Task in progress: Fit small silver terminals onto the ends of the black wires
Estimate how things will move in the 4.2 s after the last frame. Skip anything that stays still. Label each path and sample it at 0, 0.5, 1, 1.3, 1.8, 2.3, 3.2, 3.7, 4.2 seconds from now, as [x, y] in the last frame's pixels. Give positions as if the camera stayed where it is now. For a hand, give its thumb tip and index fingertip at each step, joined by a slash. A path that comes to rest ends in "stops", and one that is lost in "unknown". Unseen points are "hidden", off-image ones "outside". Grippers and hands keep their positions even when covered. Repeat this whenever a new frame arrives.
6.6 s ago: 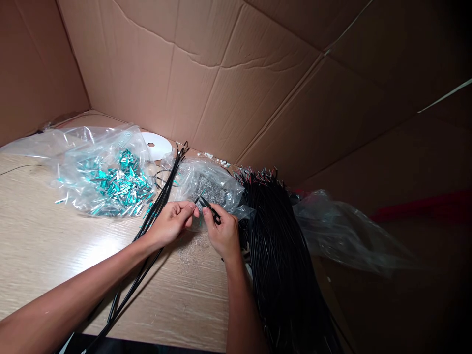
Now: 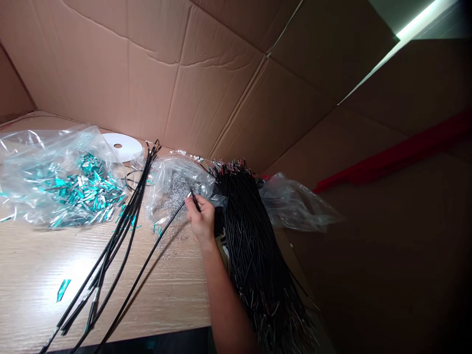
single black wire: hidden [154, 247] [146, 265] [144, 264] [141, 266] [140, 266] [134, 268] [136, 269] [136, 272]

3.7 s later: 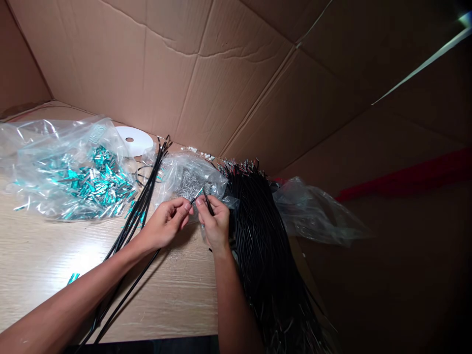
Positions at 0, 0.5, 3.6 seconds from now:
single black wire: [144, 272] [144, 275] [133, 281]
left hand: [193, 204]/[192, 217] [194, 208]/[192, 220] [185, 205]/[184, 212]

